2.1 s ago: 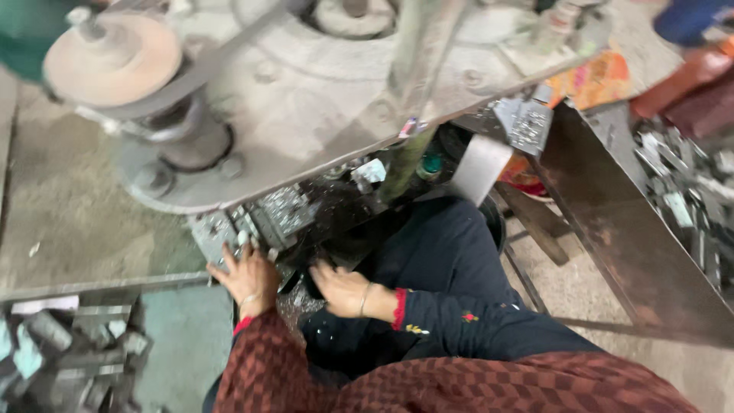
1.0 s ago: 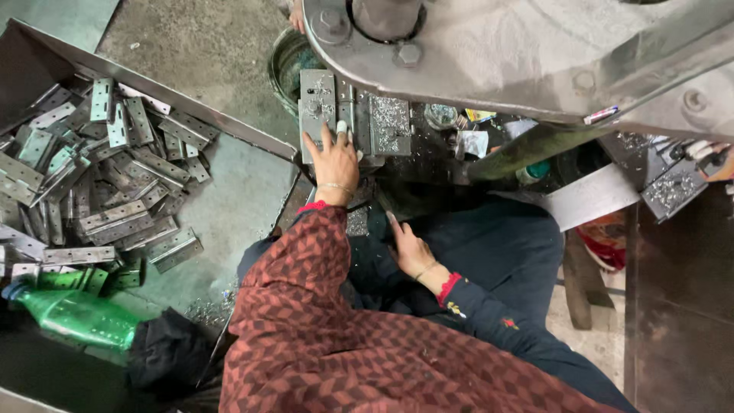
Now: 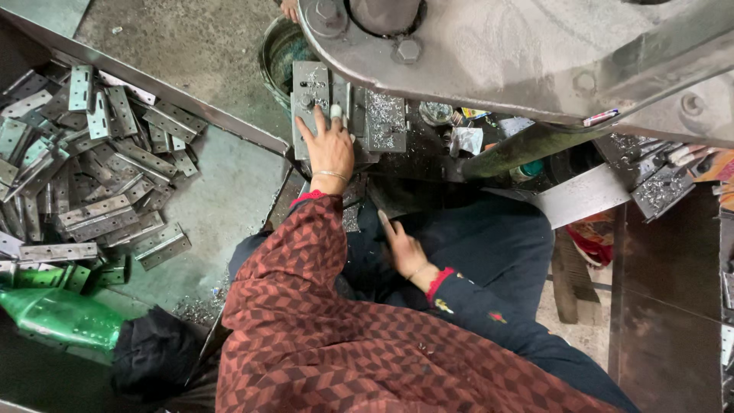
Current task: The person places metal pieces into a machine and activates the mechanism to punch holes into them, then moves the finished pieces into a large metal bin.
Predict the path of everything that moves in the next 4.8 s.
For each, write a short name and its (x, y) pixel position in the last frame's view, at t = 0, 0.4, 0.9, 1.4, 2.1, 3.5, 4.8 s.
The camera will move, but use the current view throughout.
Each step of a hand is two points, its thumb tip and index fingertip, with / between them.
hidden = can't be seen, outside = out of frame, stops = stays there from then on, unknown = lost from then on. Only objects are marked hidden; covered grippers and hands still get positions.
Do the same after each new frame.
steel hinge: (347, 102) (348, 102) (348, 98) (350, 98) (344, 146) (334, 141) (335, 113)
left hand: (343, 139)/(339, 134) (342, 128)/(339, 124) (345, 138)/(341, 130) (346, 123)/(339, 114) (351, 182)/(342, 174) (318, 149)/(314, 127) (339, 154)/(332, 142)
right hand: (383, 244)/(382, 211) (387, 237)/(382, 201) (394, 244)/(386, 206) (387, 246)/(382, 212) (389, 237)/(378, 202) (344, 175)/(338, 161) (387, 234)/(380, 202)

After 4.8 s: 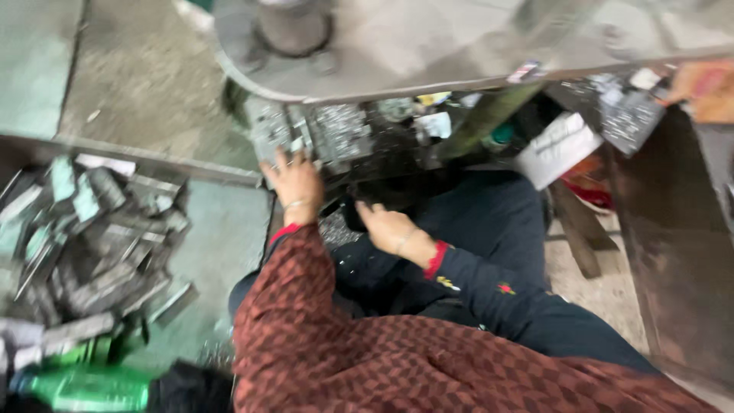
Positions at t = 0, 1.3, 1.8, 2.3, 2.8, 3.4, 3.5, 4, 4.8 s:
steel hinge: (300, 131) (317, 140) (318, 137) (314, 129) (314, 122) (311, 118) (308, 114) (309, 115) (307, 109)
left hand: (313, 167)/(306, 157) (319, 164)/(315, 164) (318, 163)/(315, 162) (316, 155)/(313, 152) (315, 150)/(310, 143) (313, 146)/(307, 138) (314, 153)/(309, 143) (313, 147)/(307, 137) (314, 146)/(307, 130)
right hand: (374, 229)/(362, 202) (380, 233)/(366, 203) (379, 231)/(366, 201) (381, 234)/(370, 200) (380, 243)/(368, 211) (382, 244)/(368, 212) (383, 239)/(367, 207) (381, 246)/(367, 212) (384, 246)/(368, 210)

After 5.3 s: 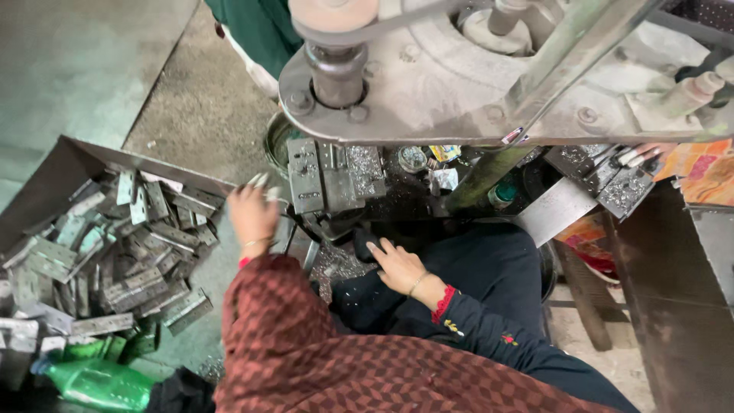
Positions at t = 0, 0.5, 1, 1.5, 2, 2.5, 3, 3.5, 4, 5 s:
steel hinge: hidden hidden hidden hidden hidden (227, 312) (239, 307) (211, 302) (292, 205) (328, 167)
steel hinge: (186, 311) (189, 301) (163, 301) (186, 301) stops
left hand: (271, 197)/(264, 178) (204, 291)/(171, 276) (218, 295)/(199, 295) (247, 306)/(231, 295) (227, 307)/(213, 300) (224, 315)/(203, 306) (244, 305)/(222, 298) (221, 302)/(189, 301) (294, 210)/(274, 198) (333, 195)/(330, 191)

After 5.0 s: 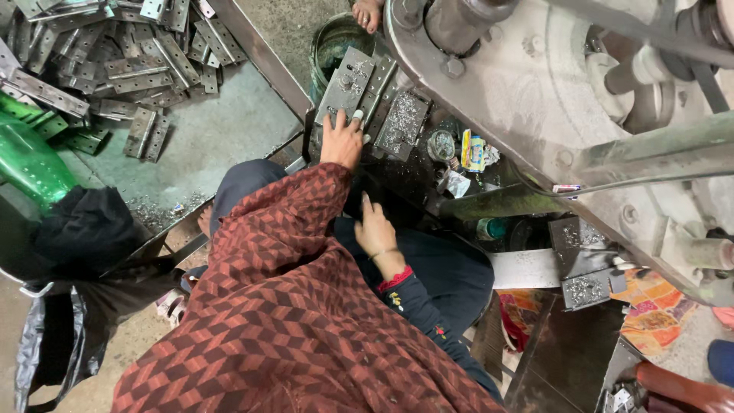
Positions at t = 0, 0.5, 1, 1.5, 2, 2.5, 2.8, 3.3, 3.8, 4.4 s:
black-handled machine lever: (357, 200) (355, 200) (352, 203) (351, 204) (347, 215) (353, 205) (353, 210) (349, 213) (350, 209) (348, 204)
steel hinge: (370, 109) (373, 93) (375, 85) (373, 89) (377, 90) (380, 83) (381, 77) (383, 82) (374, 92) (359, 138)
left hand: (357, 139)/(356, 133) (357, 130)/(359, 117) (359, 123)/(359, 114) (363, 122)/(360, 112) (360, 128)/(359, 117) (369, 112)/(367, 100) (368, 110)/(366, 99) (368, 112)/(365, 105) (362, 125)/(360, 118) (341, 166)/(344, 153)

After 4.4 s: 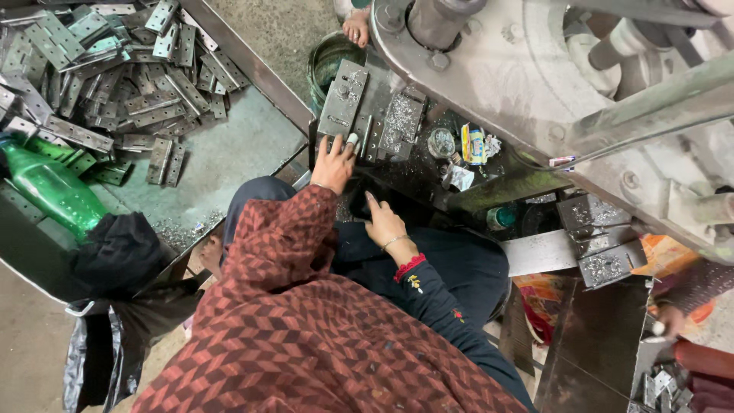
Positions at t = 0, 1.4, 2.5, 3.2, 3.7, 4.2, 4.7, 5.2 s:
steel hinge: (365, 138) (369, 121) (374, 108) (373, 106) (378, 108) (376, 100) (379, 94) (379, 92)
left hand: (350, 165)/(352, 153) (364, 144)/(360, 136) (366, 130)/(363, 124) (366, 133)/(364, 123) (368, 134)/(370, 116) (367, 124)/(366, 113) stops
right hand: (370, 224)/(369, 192) (372, 170)/(375, 145) (370, 233)/(375, 198) (371, 228)/(376, 193) (372, 239)/(373, 203) (374, 221)/(372, 189) (375, 227)/(373, 189) (365, 238)/(369, 206)

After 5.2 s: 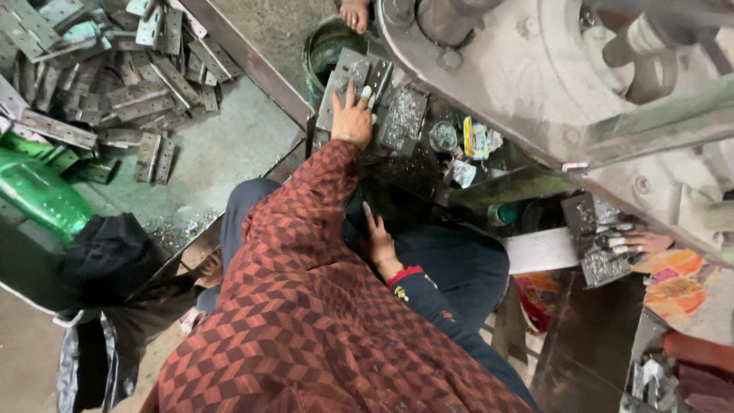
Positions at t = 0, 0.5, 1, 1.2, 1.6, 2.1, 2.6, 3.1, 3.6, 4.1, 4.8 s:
black-handled machine lever: (357, 212) (354, 208) (355, 203) (353, 204) (360, 198) (360, 199) (362, 198) (361, 193) (358, 204) (359, 197) (355, 207)
steel hinge: (155, 158) (155, 158) (176, 148) (211, 156) (221, 146) (340, 109) (364, 111) (368, 104) (368, 108) (369, 107) (374, 93)
left hand: (369, 117)/(366, 107) (235, 119)/(217, 102) (176, 170)/(163, 152) (204, 176)/(195, 157) (219, 145)/(204, 124) (345, 121)/(338, 95) (366, 142)/(357, 127) (360, 136)/(357, 128) (365, 136)/(358, 133) (361, 136)/(358, 131) (364, 118)/(363, 109)
right hand: (361, 238)/(365, 205) (362, 227)/(364, 196) (365, 226)/(368, 194) (365, 224)/(367, 193) (367, 223)/(369, 192) (369, 222)/(367, 194) (371, 220)/(369, 191) (368, 215)/(371, 183) (361, 229)/(368, 194) (367, 228)/(370, 194) (369, 232)/(365, 196)

